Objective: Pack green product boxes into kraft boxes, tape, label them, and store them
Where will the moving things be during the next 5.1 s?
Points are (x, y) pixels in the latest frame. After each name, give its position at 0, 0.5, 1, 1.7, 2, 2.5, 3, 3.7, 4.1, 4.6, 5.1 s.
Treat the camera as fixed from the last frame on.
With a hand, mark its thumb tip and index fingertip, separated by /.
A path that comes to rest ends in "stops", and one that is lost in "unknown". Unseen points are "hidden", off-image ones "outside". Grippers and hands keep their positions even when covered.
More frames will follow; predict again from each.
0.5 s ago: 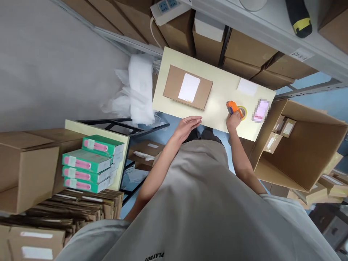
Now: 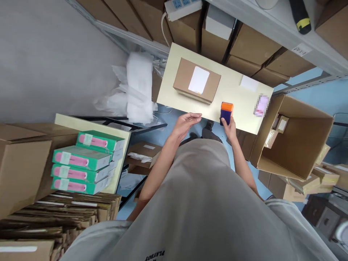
small kraft box with white label: (197, 81) (197, 81) (197, 81) (197, 81) (197, 81) (197, 81) (197, 81) (197, 81) (197, 81) (197, 81) (188, 77)
orange and blue tape dispenser: (227, 112) (202, 134) (199, 143) (209, 134) (221, 120) (223, 110) (222, 109) (217, 110) (217, 111) stops
left hand: (202, 119)/(200, 116) (184, 137)/(186, 129) (180, 151)/(183, 150) (177, 135)/(179, 137) (185, 115)/(185, 118) (192, 97)/(188, 100) (192, 94)/(190, 97) (195, 99)/(192, 100) (199, 98)/(197, 96) (197, 95)/(200, 96) (201, 88)/(203, 89)
right hand: (223, 117)/(224, 115) (203, 142)/(203, 136) (204, 149)/(200, 144) (211, 142)/(214, 139) (222, 127)/(226, 125) (223, 116)/(225, 115) (222, 114)/(224, 114) (217, 117)/(219, 118) stops

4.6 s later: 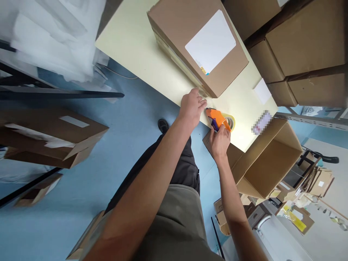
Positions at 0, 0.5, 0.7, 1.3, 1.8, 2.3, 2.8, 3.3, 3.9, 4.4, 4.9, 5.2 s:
small kraft box with white label: (198, 42) (201, 38) (211, 37) (221, 52) (219, 56) (215, 47) (210, 53) (215, 55) (214, 52) (218, 33) (227, 54) (224, 55)
orange and blue tape dispenser: (220, 120) (220, 122) (216, 122) (230, 133) (251, 98) (247, 91) (214, 95) (256, 105) (250, 87) (226, 93) (246, 105) (242, 100)
left hand: (200, 81)/(202, 84) (214, 74)/(212, 76) (221, 80)/(211, 75) (211, 87)/(200, 81) (215, 87)/(203, 83) (209, 79)/(195, 72) (211, 25)/(197, 1) (222, 30)/(210, 10) (229, 32)/(219, 11) (231, 74)/(228, 33) (225, 98)/(230, 64) (221, 100)/(228, 67)
right hand: (213, 127)/(216, 127) (211, 127)/(214, 127) (206, 127)/(208, 128) (222, 139)/(220, 139) (244, 107)/(240, 99) (241, 99)/(234, 92) (206, 107)/(199, 102) (249, 112)/(245, 108) (243, 96)/(237, 89) (214, 104)/(209, 97) (238, 111)/(234, 107) (232, 101)/(228, 101)

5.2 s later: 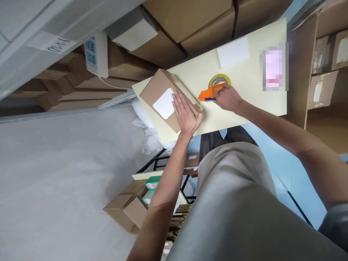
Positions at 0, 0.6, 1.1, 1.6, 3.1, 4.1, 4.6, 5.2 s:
small kraft box with white label: (169, 101) (172, 101) (173, 101) (172, 102) (185, 107) (193, 113) (189, 107) (186, 109)
orange and blue tape dispenser: (215, 88) (223, 77) (228, 83) stops
left hand: (201, 110)/(181, 91) (204, 111)/(185, 92) (206, 111)/(184, 93) (205, 113)/(185, 93) (157, 106)/(165, 109) (174, 120)/(178, 110) (184, 128)/(174, 114) (171, 123)/(172, 118)
right hand: (211, 97)/(214, 93) (216, 84)/(221, 79) (223, 94)/(224, 85) (202, 112)/(200, 106) (213, 113)/(211, 113) (204, 110)/(208, 97) (206, 122)/(208, 98) (202, 111)/(205, 99)

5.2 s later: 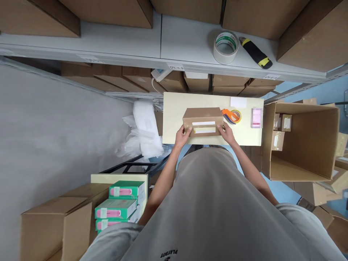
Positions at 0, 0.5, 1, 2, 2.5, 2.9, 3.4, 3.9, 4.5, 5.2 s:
small kraft box with white label: (203, 122) (204, 126) (203, 124) (199, 122) (196, 123) (196, 123) (196, 123) (195, 122) (201, 120) (202, 120)
orange and blue tape dispenser: (231, 116) (231, 116) (231, 116) (230, 116) (218, 86) (175, 27) (183, 35) stops
left hand: (191, 128)/(190, 125) (183, 125)/(186, 124) (190, 133)/(190, 128) (200, 121)/(201, 117) (213, 108)/(215, 101) (191, 64)/(189, 50) (196, 113)/(196, 108) (191, 124)/(179, 118) (206, 115)/(198, 106) (230, 109)/(230, 108)
right hand: (218, 125)/(217, 120) (224, 123)/(220, 124) (215, 132)/(216, 124) (225, 118)/(227, 116) (220, 102)/(220, 90) (184, 44)/(182, 28) (207, 88)/(205, 78) (240, 107)/(243, 106) (240, 106)/(242, 105) (243, 105)/(241, 106)

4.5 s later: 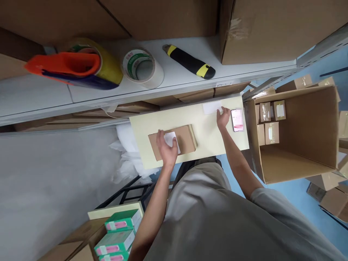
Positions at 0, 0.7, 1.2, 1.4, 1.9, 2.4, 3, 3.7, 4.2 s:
white shipping label: (212, 107) (213, 108) (198, 109) (196, 110) (196, 111) (183, 122) (166, 166) (64, 254) outside
left hand: (175, 138)/(163, 129) (208, 117)/(207, 116) (189, 104)/(190, 106) (185, 107)/(186, 110) (186, 109)/(187, 111) (172, 120)/(173, 123) (160, 154)/(161, 154) (133, 203)/(143, 185) (113, 226)/(128, 201)
right hand: (219, 110)/(221, 107) (222, 109)/(221, 109) (201, 116)/(200, 110) (205, 113)/(203, 104) (206, 113)/(203, 104) (203, 111)/(206, 103) (182, 158)/(192, 157) (130, 204)/(145, 189) (111, 227)/(133, 212)

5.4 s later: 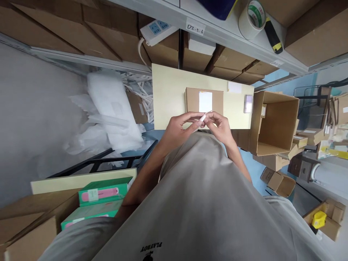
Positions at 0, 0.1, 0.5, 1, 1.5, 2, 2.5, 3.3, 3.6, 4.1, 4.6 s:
white shipping label: (202, 120) (200, 119) (200, 116) (199, 112) (196, 108) (139, 92) (35, 81) (208, 103) (218, 107) (226, 101) (215, 111)
translucent label backing paper: hidden hidden hidden hidden (194, 116) (199, 102) hidden hidden hidden hidden hidden
left hand: (206, 123)/(203, 115) (204, 121)/(201, 114) (202, 115)/(201, 113) (200, 114)/(202, 109) (190, 105)/(188, 108) (118, 93)/(117, 99) (57, 106)/(67, 111) (205, 113)/(206, 115) (220, 118)/(223, 120) (216, 116)/(213, 119) (214, 109)/(208, 111)
right hand: (201, 119)/(202, 121) (199, 117)/(201, 120) (199, 111)/(199, 117) (197, 111)/(198, 116) (197, 114)/(198, 117) (208, 107)/(209, 107) (133, 78)/(134, 76) (214, 109)/(213, 113) (222, 110)/(218, 114) (230, 107)/(230, 110) (224, 117)/(223, 120)

